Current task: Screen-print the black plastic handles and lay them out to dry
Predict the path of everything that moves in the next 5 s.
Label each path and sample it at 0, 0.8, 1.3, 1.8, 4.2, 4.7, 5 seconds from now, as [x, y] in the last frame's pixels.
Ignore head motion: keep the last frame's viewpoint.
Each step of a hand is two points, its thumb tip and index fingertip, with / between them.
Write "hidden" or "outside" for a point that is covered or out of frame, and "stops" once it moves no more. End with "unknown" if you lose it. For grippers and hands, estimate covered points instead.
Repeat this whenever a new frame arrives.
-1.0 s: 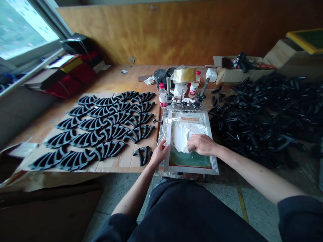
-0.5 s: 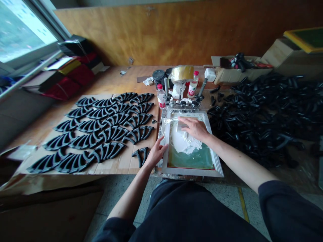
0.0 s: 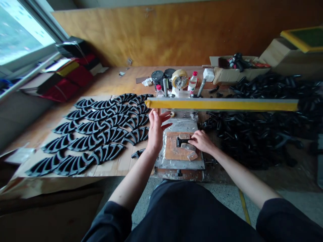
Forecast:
screen-printing frame: [212, 104] [211, 104] [211, 104] [194, 140] [211, 105] stops
black plastic handle: [184, 141] [154, 151] [132, 158] [132, 158] hidden hidden hidden
black plastic handle: hidden [220, 126] [181, 144] hidden [135, 154] [133, 156] [131, 157]
right hand: [192, 138]/[195, 137] [219, 127]/[219, 125] [183, 144]/[186, 143] [212, 122]/[209, 121] [210, 130]/[202, 126] [218, 136]/[209, 134] [216, 139]/[210, 137]

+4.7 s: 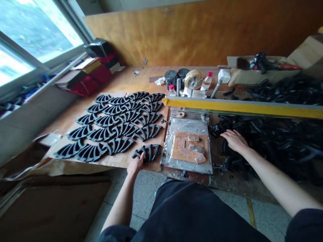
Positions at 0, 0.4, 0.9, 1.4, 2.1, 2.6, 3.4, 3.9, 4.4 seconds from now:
screen-printing frame: [227, 108] [227, 108] [230, 107] [201, 145] [198, 145] [198, 146] [213, 101] stops
ink-covered squeegee: [196, 119] [196, 119] [196, 119] [196, 119] [195, 153] [195, 130] hidden hidden hidden
black plastic handle: hidden hidden [190, 143] hidden hidden hidden [191, 143] [130, 160] [127, 155]
right hand: [230, 141]/[221, 138] [227, 144]/[221, 142] [193, 146]/[189, 142] [229, 130]/[227, 127] [198, 151]/[196, 153] [191, 135]/[188, 128] [196, 144]/[199, 145] [151, 154]/[155, 148] [144, 152]/[149, 149]

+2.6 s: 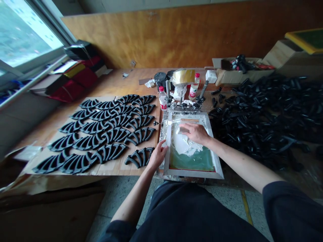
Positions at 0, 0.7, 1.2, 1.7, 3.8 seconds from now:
screen-printing frame: [191, 145] [202, 101] [202, 101] [202, 101] hidden
black plastic handle: hidden [184, 143] [123, 167] [119, 162] hidden
flat cardboard sheet: [104, 134] [104, 134] [104, 134] [104, 134] [117, 138]
left hand: [167, 146]/[166, 141] [167, 125]/[172, 125] [129, 163]/[137, 167] [126, 159]/[130, 169] unknown
right hand: [183, 135]/[180, 128] [188, 143]/[191, 144] [145, 158]/[148, 152] [137, 157]/[142, 153] [151, 129]/[155, 131]

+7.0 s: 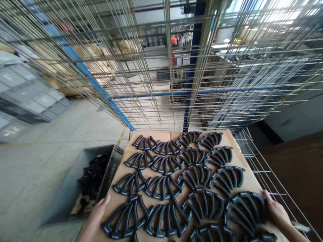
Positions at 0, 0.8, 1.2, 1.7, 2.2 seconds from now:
flat cardboard sheet: hidden hidden [186, 208] [188, 192] [188, 192]
hinged wire rack shelf: [187, 61] [187, 61] [195, 86] [196, 181] [192, 177]

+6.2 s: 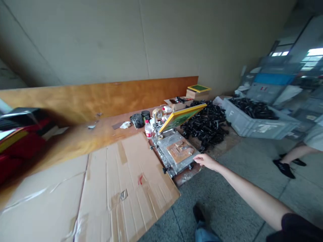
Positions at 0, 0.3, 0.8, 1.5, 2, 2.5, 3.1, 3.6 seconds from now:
screen-printing frame: [183, 116] [183, 116] [183, 116] [183, 116] [183, 116] [192, 127] [187, 136] [187, 135]
ink-covered squeegee: hidden hidden [170, 119] [170, 119] [170, 119] [170, 119] [184, 141] [187, 142]
black plastic handle: hidden hidden hidden [193, 133] [181, 142] hidden hidden hidden

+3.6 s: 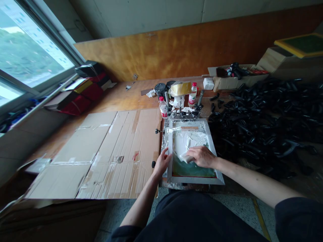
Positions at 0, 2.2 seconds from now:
ink-covered squeegee: [188, 157] [184, 127]
left hand: [171, 154]/[168, 148] [165, 146]/[168, 143]

